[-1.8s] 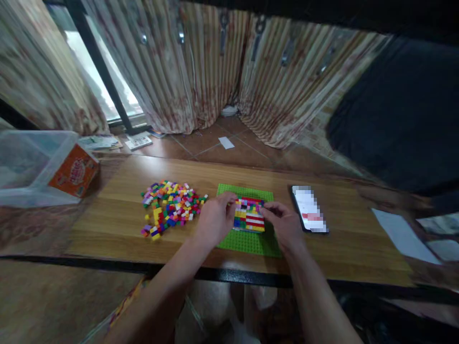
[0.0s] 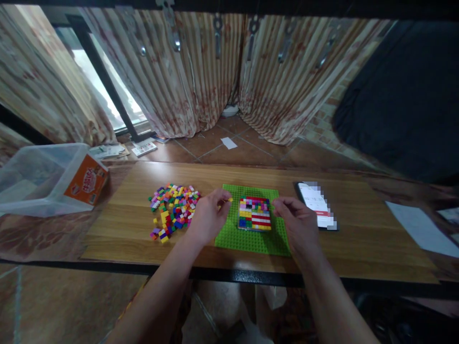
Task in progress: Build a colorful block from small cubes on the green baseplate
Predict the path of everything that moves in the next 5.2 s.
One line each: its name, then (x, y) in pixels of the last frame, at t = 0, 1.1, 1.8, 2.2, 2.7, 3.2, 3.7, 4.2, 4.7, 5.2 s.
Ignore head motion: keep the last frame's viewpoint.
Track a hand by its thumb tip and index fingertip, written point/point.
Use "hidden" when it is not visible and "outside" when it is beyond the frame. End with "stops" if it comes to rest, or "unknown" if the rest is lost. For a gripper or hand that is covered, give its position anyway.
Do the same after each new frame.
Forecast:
small yellow cube: (230, 200) (243, 204) (242, 205) hidden hidden hidden hidden hidden hidden hidden
left hand: (229, 204)/(233, 203) (242, 206)/(243, 203) (244, 207)/(245, 204) (240, 212)/(246, 205) (174, 182)/(176, 179) (89, 192)/(88, 191) (89, 191)/(91, 190) (123, 196)/(126, 198) (126, 196)/(130, 199) (165, 204)/(173, 207)
right hand: (275, 202)/(274, 203) (274, 211)/(273, 210) (267, 209)/(270, 205) (267, 210)/(270, 206) (244, 219)/(244, 217) (149, 242)/(146, 228) (163, 227)/(166, 228) (158, 212)/(160, 212) (152, 219)/(153, 214) (168, 210)/(165, 208)

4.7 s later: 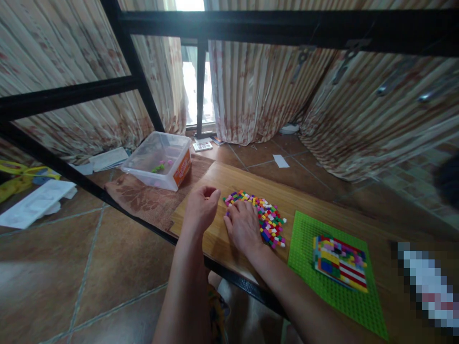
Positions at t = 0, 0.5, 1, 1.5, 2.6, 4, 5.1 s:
small white cube: hidden (273, 219) (343, 247) (417, 274) hidden hidden hidden
left hand: (221, 191)/(220, 194) (275, 217)/(274, 221) (347, 250)/(342, 255) (357, 249)/(348, 250) (301, 220)/(294, 217) (322, 243)/(327, 247) (327, 243)/(329, 248)
right hand: (226, 216)/(226, 212) (266, 220)/(262, 217) (344, 249)/(337, 243) (426, 278)/(407, 267) (295, 245)/(286, 242) (346, 253)/(339, 252) (334, 247)/(330, 250)

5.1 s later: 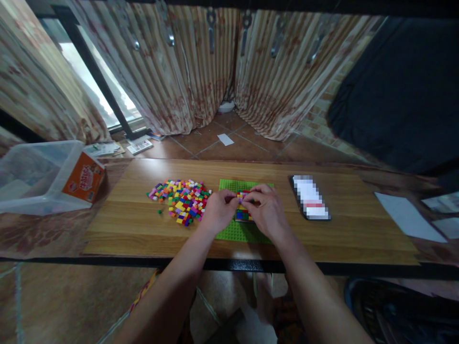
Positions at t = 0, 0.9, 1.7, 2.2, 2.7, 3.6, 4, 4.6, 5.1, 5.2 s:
small magenta cube: hidden hidden hidden (204, 202) (229, 198) (253, 198) hidden hidden hidden hidden
left hand: (239, 200)/(242, 203) (196, 178)/(199, 179) (183, 180)/(184, 180) (199, 185)/(200, 193) (230, 199)/(231, 205) (235, 196)/(232, 207) (239, 199)/(237, 210) (244, 199)/(239, 205) (233, 191)/(233, 194) (230, 193)/(232, 190)
right hand: (243, 200)/(241, 204) (221, 213)/(219, 219) (194, 218)/(194, 212) (202, 203)/(202, 200) (231, 201)/(227, 199) (254, 198)/(252, 198) (250, 201)/(249, 203) (248, 200)/(251, 201) (263, 190)/(262, 192) (266, 188)/(264, 190)

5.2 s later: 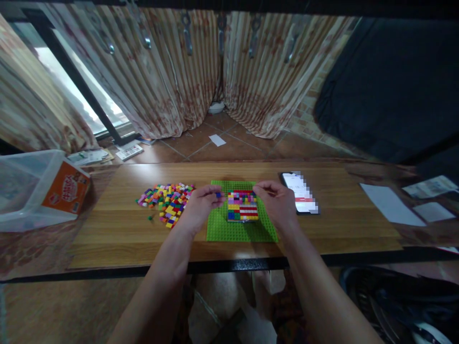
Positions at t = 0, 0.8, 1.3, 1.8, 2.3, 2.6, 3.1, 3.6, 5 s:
small blue cube: (218, 195) (235, 198) (241, 203) (237, 203) (237, 203) (237, 202) hidden hidden hidden
left hand: (220, 195)/(222, 191) (234, 198)/(233, 194) (225, 195)/(225, 204) (235, 203)/(232, 205) (236, 202)/(232, 206) (230, 199)/(227, 202) (177, 175)/(179, 179) (144, 178)/(147, 179) (118, 185)/(122, 183)
right hand: (255, 188)/(253, 189) (237, 202)/(231, 197) (243, 203)/(241, 203) (241, 204)/(241, 203) (240, 204)/(241, 203) (240, 204)/(242, 203) (222, 206)/(219, 210) (176, 235)/(177, 226) (177, 201)/(176, 202)

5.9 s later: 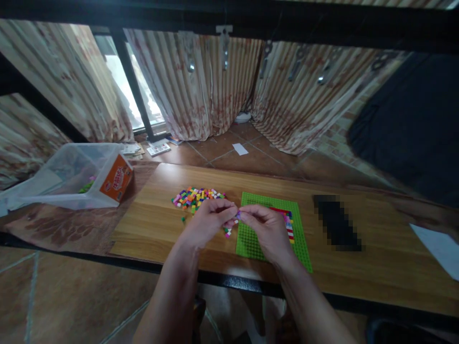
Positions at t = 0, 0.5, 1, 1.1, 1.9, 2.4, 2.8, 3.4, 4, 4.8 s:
small purple cube: (237, 215) (286, 213) (267, 217) (267, 216) (268, 218) (266, 216) hidden hidden hidden hidden
left hand: (243, 210)/(240, 219) (221, 222)/(218, 231) (220, 226)/(220, 228) (221, 223)/(220, 226) (268, 217)/(264, 223) (267, 218)/(264, 222) (254, 212)/(258, 221) (203, 208)/(209, 202) (208, 210)/(211, 209) (208, 211)/(209, 208)
right hand: (239, 215)/(238, 214) (290, 214)/(285, 211) (271, 221)/(266, 220) (269, 220)/(266, 220) (274, 218)/(272, 218) (272, 218)/(270, 219) (275, 215)/(273, 215) stops

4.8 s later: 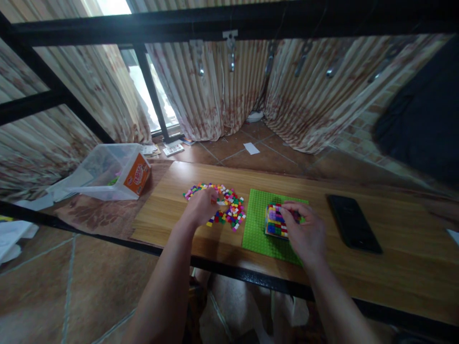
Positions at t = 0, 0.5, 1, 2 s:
left hand: (217, 205)/(218, 203) (218, 206)/(221, 202) (265, 217)/(262, 210) (231, 192)/(228, 189)
right hand: (283, 208)/(281, 209) (267, 212)/(263, 213) (259, 211)/(255, 211) (237, 214)/(233, 213)

